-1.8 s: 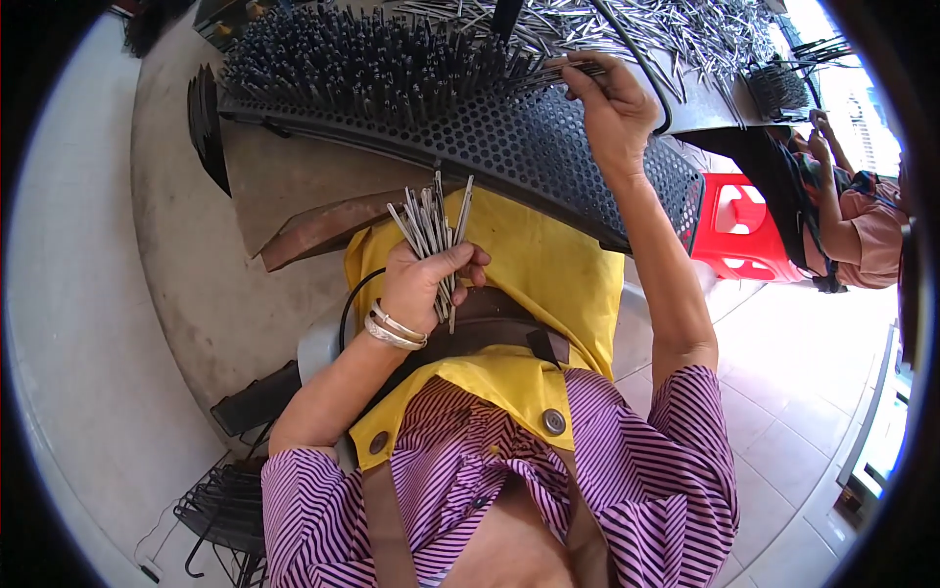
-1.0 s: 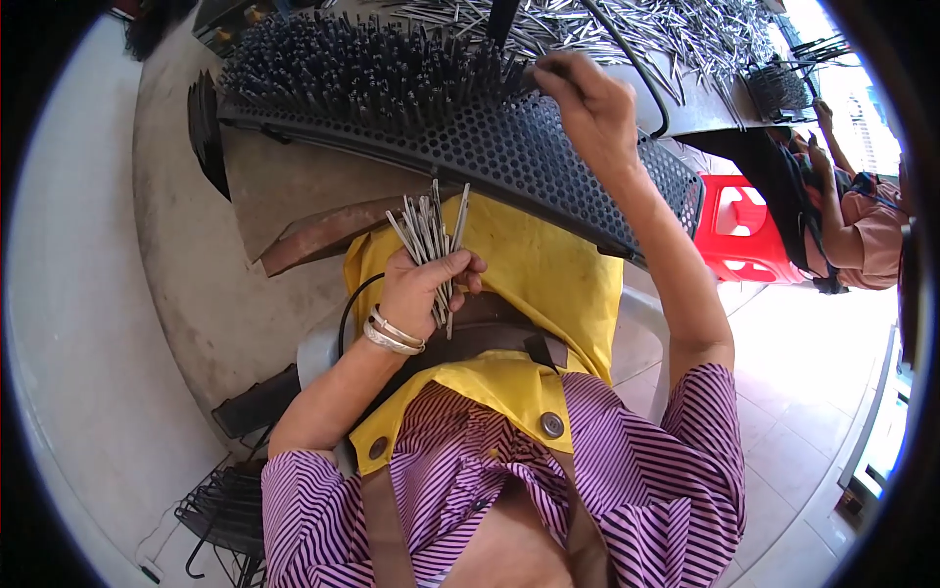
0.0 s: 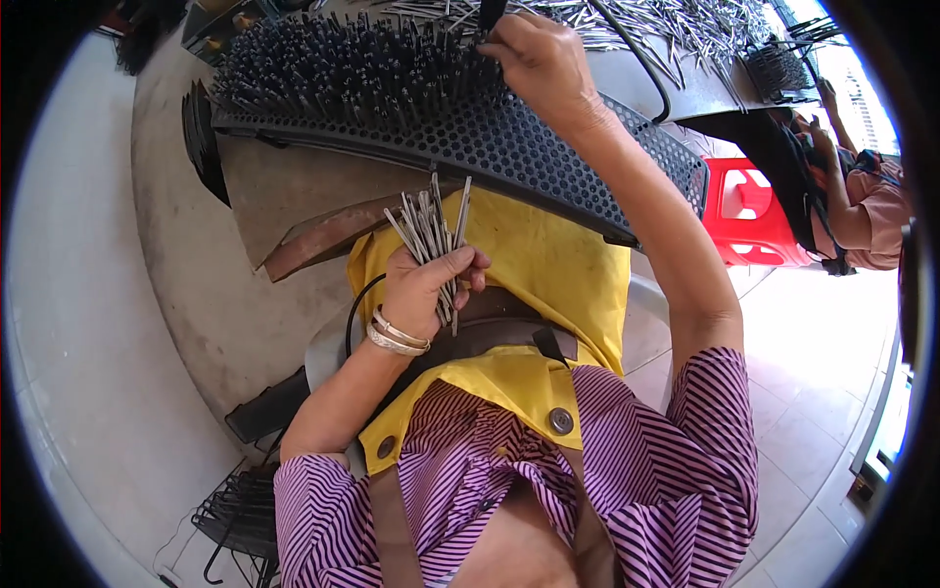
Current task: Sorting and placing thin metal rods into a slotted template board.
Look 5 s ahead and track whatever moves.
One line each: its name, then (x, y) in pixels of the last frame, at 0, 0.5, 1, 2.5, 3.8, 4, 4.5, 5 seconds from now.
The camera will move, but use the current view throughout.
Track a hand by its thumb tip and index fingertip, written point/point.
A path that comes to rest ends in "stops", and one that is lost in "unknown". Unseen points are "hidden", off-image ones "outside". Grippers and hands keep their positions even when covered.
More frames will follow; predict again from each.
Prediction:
bundle of thin metal rods: (433, 244) (432, 230) (468, 257) (490, 301) (527, 275) (469, 245) (466, 263) (492, 276)
few thin metal rods: hidden hidden hidden hidden (568, 285) (600, 246) hidden hidden
left hand: (465, 250)/(473, 256) (469, 246)/(477, 244) (495, 276)/(496, 265) (518, 318)/(518, 315) (563, 298)/(555, 290) (523, 251)/(524, 252) (486, 261)/(499, 252) (531, 292)/(539, 275)
right hand: (485, 43)/(495, 34) (487, 187)/(495, 160) (500, 233)/(501, 204) (513, 292)/(507, 286) (578, 267)/(577, 256) (613, 249)/(614, 238) (547, 311)/(536, 295) (550, 265)/(541, 258)

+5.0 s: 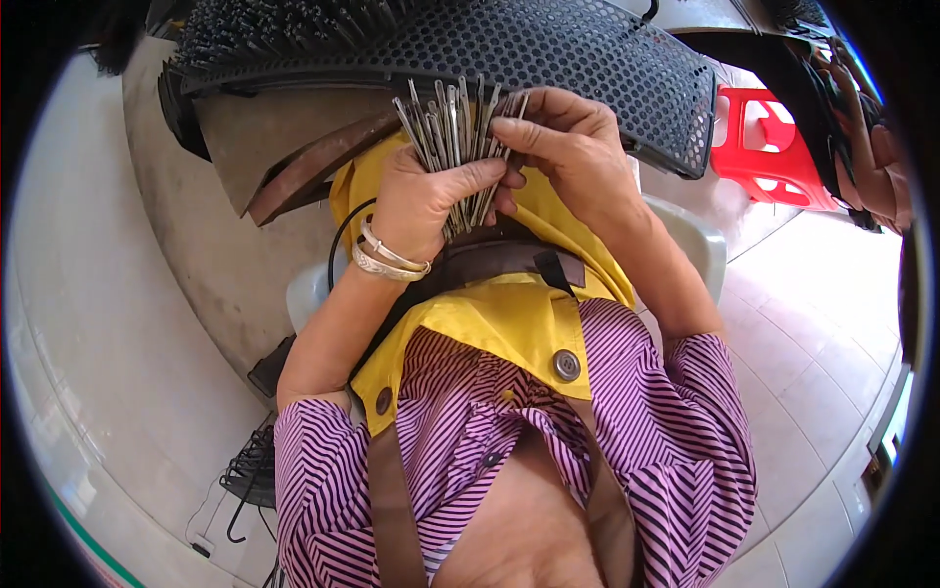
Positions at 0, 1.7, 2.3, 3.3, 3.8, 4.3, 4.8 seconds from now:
bundle of thin metal rods: (454, 148) (444, 174) (444, 175) (449, 167) (452, 169) (438, 158) (437, 152)
few thin metal rods: (502, 135) outside outside hidden hidden hidden hidden
left hand: (496, 161)/(506, 147) (476, 179)/(482, 177) (475, 182)/(481, 179) (481, 175)/(493, 169) (494, 178)/(501, 171) (481, 164)/(489, 168) (476, 149)/(489, 161)
right hand: (507, 125)/(500, 122) (582, 12)/outside outside (501, 115)/(500, 107) (512, 127)/(509, 127) (541, 85)/(535, 87) (533, 106)/(535, 91)

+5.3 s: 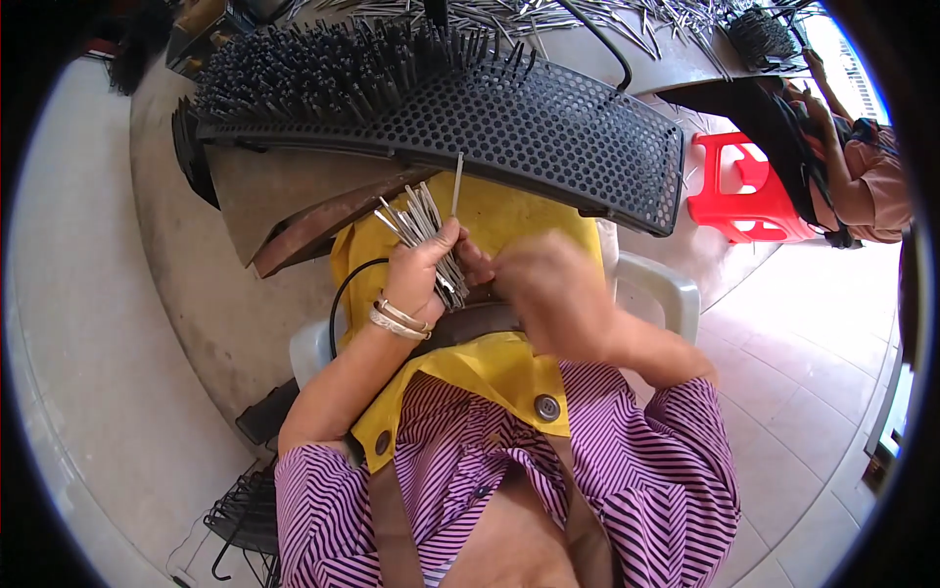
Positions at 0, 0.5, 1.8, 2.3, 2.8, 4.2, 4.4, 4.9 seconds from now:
bundle of thin metal rods: (427, 238) (454, 280) (453, 276) (437, 238) (448, 221) (455, 234) (450, 234) (429, 222)
few thin metal rods: (510, 122) (516, 51) hidden hidden hidden hidden hidden hidden
thin metal rod: (457, 185) (495, 252) (498, 253) (481, 193) (491, 193) hidden hidden hidden
left hand: (448, 223)/(461, 235) (478, 279)/(489, 283) (480, 277)/(489, 279) (464, 232)/(475, 239) (477, 217)/(494, 224) (473, 231)/(491, 239) (470, 228)/(488, 236) (458, 218)/(475, 225)
right hand: (520, 275)/(505, 265) (542, 39)/(542, 28) (503, 42)/(516, 44) (525, 52)/(534, 54) (503, 156)/(492, 158) (460, 55)/(466, 54) (476, 64)/(491, 66) (457, 62)/(449, 65)

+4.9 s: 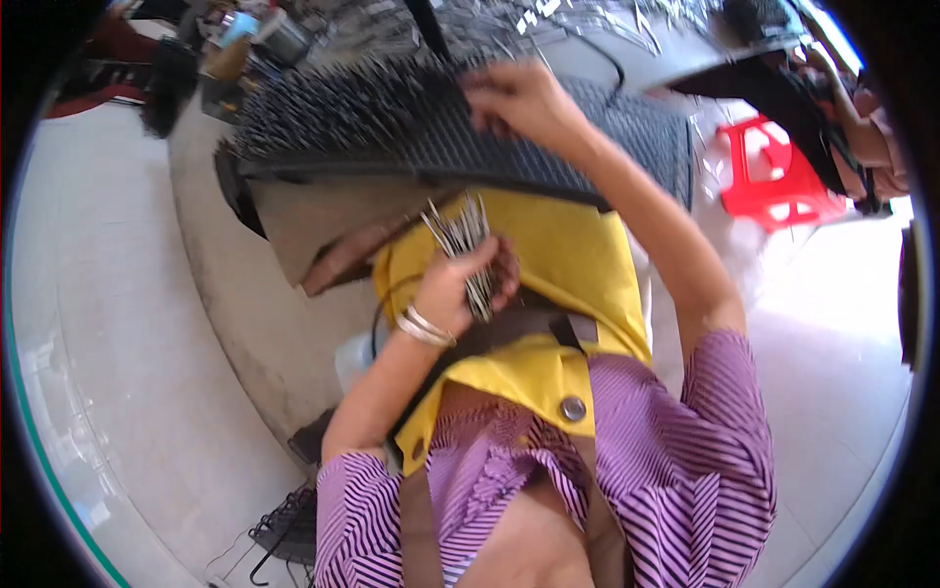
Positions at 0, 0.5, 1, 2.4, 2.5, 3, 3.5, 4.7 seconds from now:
bundle of thin metal rods: (467, 247) (487, 273) (486, 269) (458, 257) (459, 257) (459, 256) (458, 255) (465, 268)
few thin metal rods: hidden hidden (517, 252) (518, 87) (517, 88) hidden hidden hidden
left hand: (493, 242)/(509, 248) (512, 268)/(526, 269) (512, 271)/(519, 275) (478, 248)/(491, 249) (479, 249)/(491, 249) (477, 249)/(491, 252) (476, 249)/(490, 251) (494, 259)/(511, 261)
right hand: (476, 101)/(471, 104) (501, 242)/(498, 222) (515, 244)/(519, 237) (537, 61)/(539, 58) (529, 64)/(531, 61) (500, 61)/(512, 56) (500, 62)/(511, 59) (517, 216)/(515, 207)

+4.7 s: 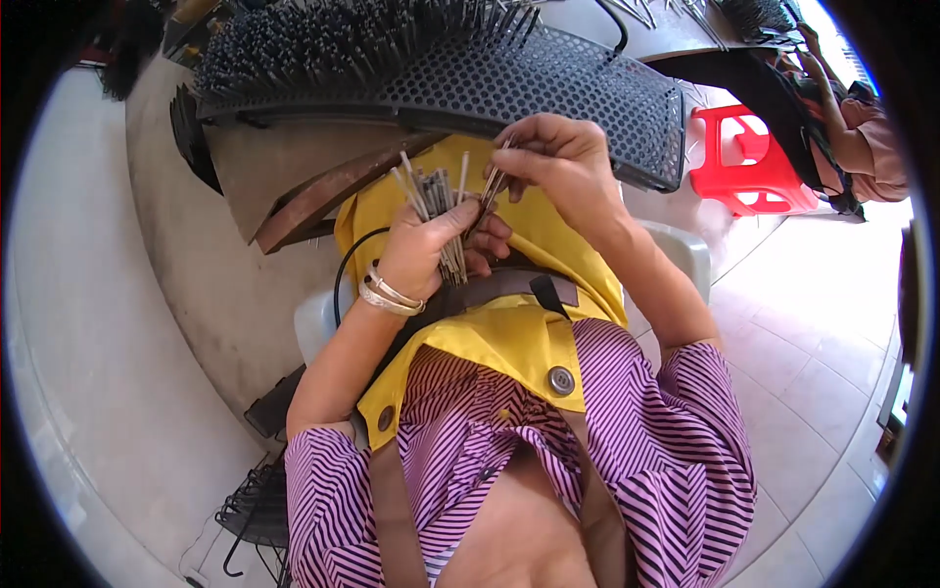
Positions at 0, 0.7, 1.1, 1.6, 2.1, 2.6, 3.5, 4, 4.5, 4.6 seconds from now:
bundle of thin metal rods: (438, 210) (433, 213) (433, 214) (430, 215) (434, 218) (441, 224) (468, 274) (464, 210) (489, 191) (489, 189)
few thin metal rods: (492, 187) (545, 20) (538, 20) (535, 19) hidden hidden hidden hidden hidden hidden
left hand: (471, 201)/(488, 205) (457, 196)/(475, 199) (458, 197)/(474, 201) (458, 201)/(474, 205) (461, 208)/(476, 210) (466, 212)/(489, 215) (498, 278)/(510, 276) (499, 212)/(514, 226) (516, 196)/(532, 217) (517, 194)/(533, 215)
right hand: (500, 155)/(499, 145) (566, 7)/outside (565, 5)/outside (556, 8)/(552, 6) (546, 25)/(534, 16) (534, 27)/(538, 26) (457, 223)/(450, 214) (527, 171)/(513, 166) (522, 163)/(501, 154) (524, 160)/(502, 152)

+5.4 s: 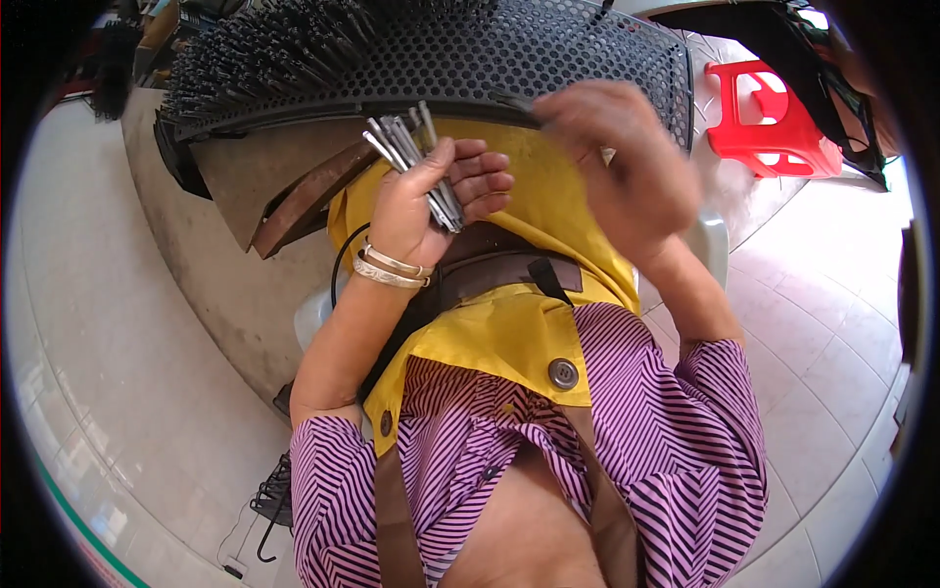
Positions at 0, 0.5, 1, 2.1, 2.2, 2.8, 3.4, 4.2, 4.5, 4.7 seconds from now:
bundle of thin metal rods: (417, 163) (440, 162) (451, 147) (461, 170) (461, 170) (460, 151) (461, 166) (466, 169) stops
few thin metal rods: hidden hidden (530, 143) outside outside hidden hidden hidden hidden hidden
left hand: (438, 138)/(478, 146) (470, 149)/(494, 152) (492, 137)/(509, 144) (488, 160)/(510, 161) (487, 159)/(509, 160) (488, 141)/(517, 146) (492, 152)/(524, 157) unknown
right hand: (570, 133)/(562, 120) (520, 121)/(517, 104) (555, 99)/(549, 100) outside outside (508, 81)/(511, 62) outside outside outside outside

